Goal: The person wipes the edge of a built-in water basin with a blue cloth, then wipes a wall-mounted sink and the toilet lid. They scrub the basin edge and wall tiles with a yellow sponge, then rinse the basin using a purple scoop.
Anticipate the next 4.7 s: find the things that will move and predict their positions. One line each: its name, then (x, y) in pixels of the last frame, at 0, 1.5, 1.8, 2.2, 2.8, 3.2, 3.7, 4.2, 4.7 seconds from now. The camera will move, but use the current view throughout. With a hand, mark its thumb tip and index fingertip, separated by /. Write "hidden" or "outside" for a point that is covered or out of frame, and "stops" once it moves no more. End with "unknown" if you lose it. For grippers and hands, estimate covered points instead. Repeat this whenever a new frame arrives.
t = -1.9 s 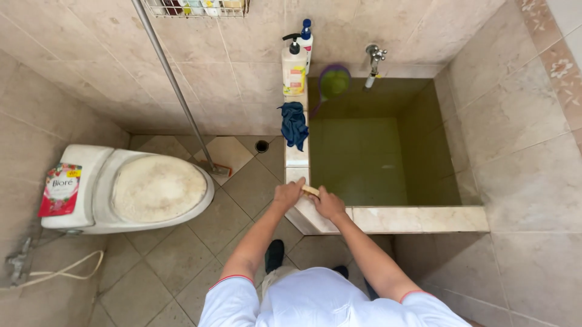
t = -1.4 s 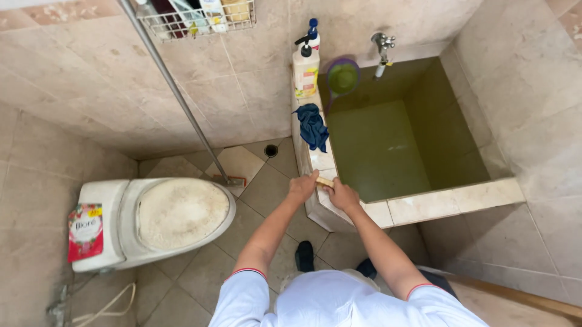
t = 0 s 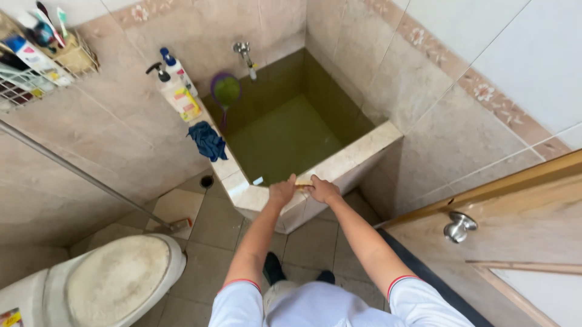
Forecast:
yellow scrub brush: (304, 187) (338, 163) (344, 164) (357, 158) (380, 145) (386, 143) (381, 141) (363, 150) (269, 173)
left hand: (294, 185)/(293, 181) (334, 167)/(330, 167) (337, 169)/(334, 167) (351, 161)/(347, 160) (376, 148)/(372, 146) (382, 146)/(376, 143) (378, 146)/(372, 140) (357, 159)/(351, 150) (262, 177)/(260, 176)
right hand: (307, 187)/(310, 183) (341, 162)/(341, 157) (348, 167)/(349, 160) (363, 159)/(361, 151) (384, 151)/(380, 145) (388, 148)/(384, 141) (383, 147)/(378, 139) (366, 152)/(363, 146) (269, 177)/(276, 173)

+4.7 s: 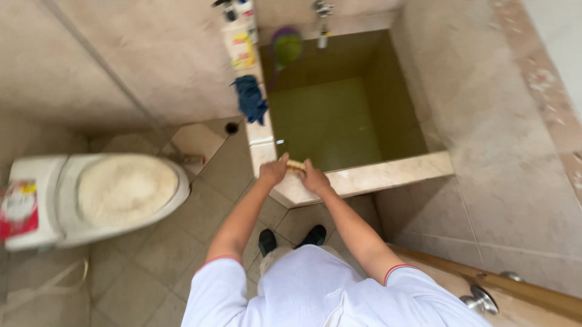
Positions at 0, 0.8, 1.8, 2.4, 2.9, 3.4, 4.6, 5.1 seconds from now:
yellow scrub brush: (296, 165) (257, 162) (250, 145) (244, 146) (209, 166) (111, 133) outside outside
left hand: (288, 166)/(285, 164) (246, 164)/(251, 153) (240, 148)/(245, 139) (233, 150)/(238, 139) (201, 172)/(201, 165) (105, 146)/(102, 142) outside outside
right hand: (295, 170)/(303, 167) (253, 168)/(264, 164) (248, 148)/(258, 147) (243, 150)/(252, 147) (213, 169)/(219, 165) (120, 136)/(128, 132) outside outside

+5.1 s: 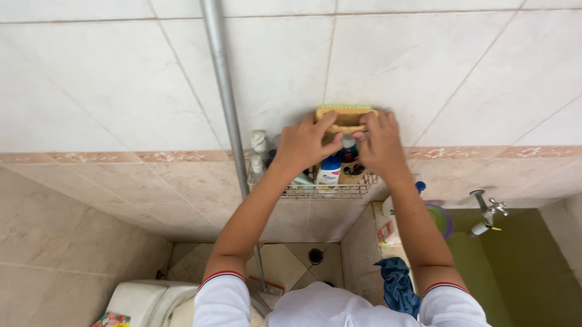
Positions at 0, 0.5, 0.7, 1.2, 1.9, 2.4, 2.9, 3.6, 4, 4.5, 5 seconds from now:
yellow scrub brush: (346, 117) (353, 115) (363, 111) (381, 112) (380, 104) (392, 102) (384, 105) (331, 120) (306, 128) (331, 115) (384, 94)
left hand: (343, 139)/(336, 119) (344, 132)/(347, 120) (354, 127)/(356, 114) (385, 124)/(377, 121) (377, 119)/(377, 113) (389, 117)/(388, 110) (378, 119)/(382, 101) (320, 134)/(317, 119) (290, 143)/(290, 131) (319, 134)/(325, 122) (374, 109)/(374, 100)
right hand: (352, 132)/(361, 123) (362, 132)/(370, 125) (375, 127)/(380, 122) (381, 130)/(388, 122) (384, 119)/(380, 113) (399, 118)/(396, 119) (391, 123)/(392, 120) (337, 133)/(345, 130) (315, 140)/(314, 131) (338, 134)/(336, 125) (388, 108)/(388, 111)

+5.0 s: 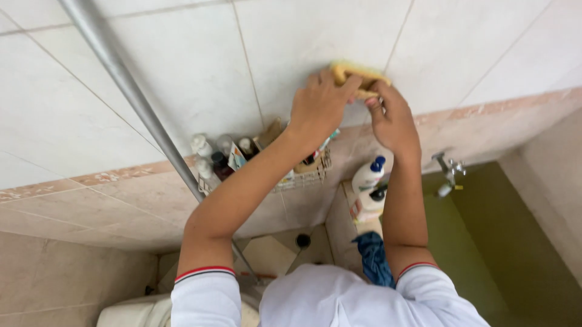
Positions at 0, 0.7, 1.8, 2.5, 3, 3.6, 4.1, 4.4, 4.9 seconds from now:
yellow scrub brush: (360, 79) (368, 120) (418, 120) (423, 116) (420, 109) (421, 110) (401, 111) (389, 114) (391, 111)
left hand: (352, 96)/(351, 86) (360, 145)/(356, 129) (411, 140)/(411, 136) (416, 137)/(414, 135) (408, 130)/(409, 128) (411, 130)/(409, 127) (388, 132)/(391, 130) (378, 134)/(378, 132) (379, 129)/(379, 130)
right hand: (365, 93)/(366, 96) (374, 132)/(378, 125) (424, 128)/(430, 128) (430, 121)/(435, 124) (429, 113)/(432, 116) (426, 115)/(428, 118) (401, 124)/(408, 122) (389, 125)/(394, 125) (391, 123)/(397, 124)

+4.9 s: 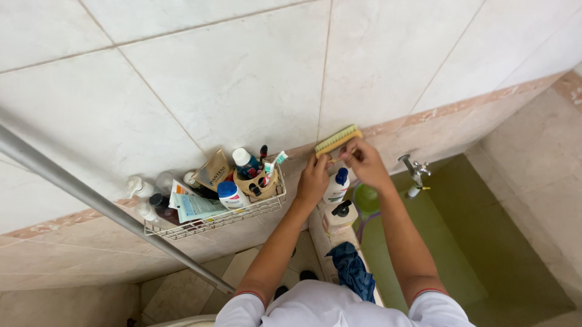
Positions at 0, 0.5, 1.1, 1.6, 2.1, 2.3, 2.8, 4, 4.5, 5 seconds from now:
yellow scrub brush: (338, 142) (377, 132) (389, 130) (355, 133) (347, 135) (375, 151) (452, 287) outside outside outside
left hand: (328, 161)/(329, 162) (367, 150)/(366, 146) (381, 149)/(377, 146) (346, 153)/(345, 152) (333, 159)/(336, 156) (356, 172)/(359, 171) (439, 302)/(434, 291) outside outside outside
right hand: (340, 154)/(346, 154) (382, 140)/(387, 141) (398, 134)/(400, 136) (360, 140)/(365, 141) (347, 149)/(355, 146) (368, 176)/(383, 167) (452, 311)/(463, 302) outside outside outside

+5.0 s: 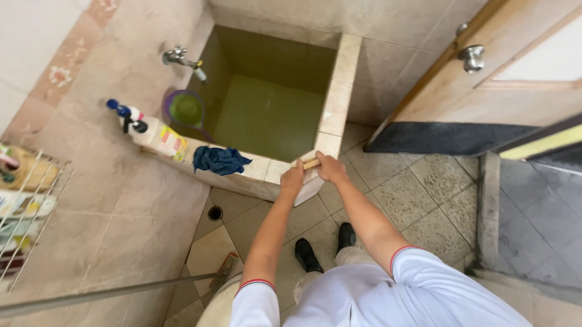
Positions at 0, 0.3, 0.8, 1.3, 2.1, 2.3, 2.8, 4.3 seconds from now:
yellow scrub brush: (311, 163) (315, 163) (332, 133) (336, 94) (333, 62) (334, 56) stops
purple and green water scoop: (185, 109) (185, 109) (185, 109) (185, 109) (185, 109) (185, 109) (185, 109) (238, 81)
left hand: (302, 170)/(301, 167) (309, 167)/(304, 164) (328, 137)/(323, 130) (343, 88)/(337, 85) (346, 55)/(320, 41) (303, 70)/(286, 61) (197, 106)/(194, 107) (220, 100)/(213, 95)
right hand: (317, 167)/(317, 161) (321, 165)/(321, 161) (341, 132)/(340, 128) (345, 89)/(345, 83) (343, 51)/(332, 34) (293, 62)/(283, 53) (224, 111)/(216, 107) (259, 100)/(258, 89)

